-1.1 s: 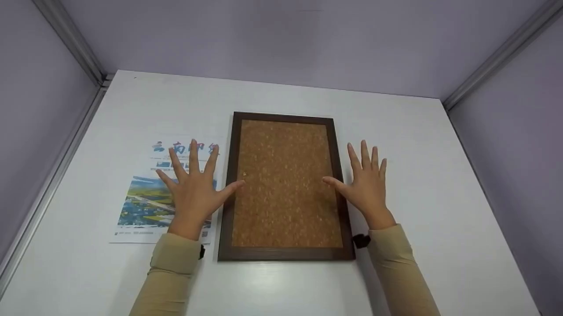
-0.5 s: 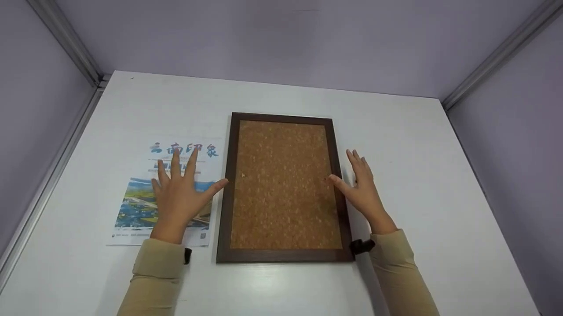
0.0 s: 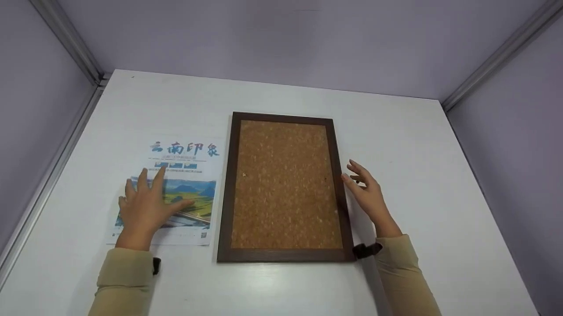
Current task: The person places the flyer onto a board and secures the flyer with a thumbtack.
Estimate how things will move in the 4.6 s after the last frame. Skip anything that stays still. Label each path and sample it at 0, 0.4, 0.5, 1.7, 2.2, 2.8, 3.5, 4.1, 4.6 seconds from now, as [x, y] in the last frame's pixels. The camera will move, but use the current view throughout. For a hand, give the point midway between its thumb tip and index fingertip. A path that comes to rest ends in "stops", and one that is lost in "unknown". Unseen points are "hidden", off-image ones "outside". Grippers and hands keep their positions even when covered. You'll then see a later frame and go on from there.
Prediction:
colorful travel flyer: [167, 189] [167, 189] [167, 189] [168, 189] [167, 176] [167, 175] [169, 174] [170, 174] [165, 172]
left hand: [181, 182] [160, 190] [155, 191] [141, 196] [137, 183] stops
right hand: [346, 167] [342, 178] [341, 179] [337, 189] [338, 189] [301, 199] [264, 200] [246, 197] [241, 185]

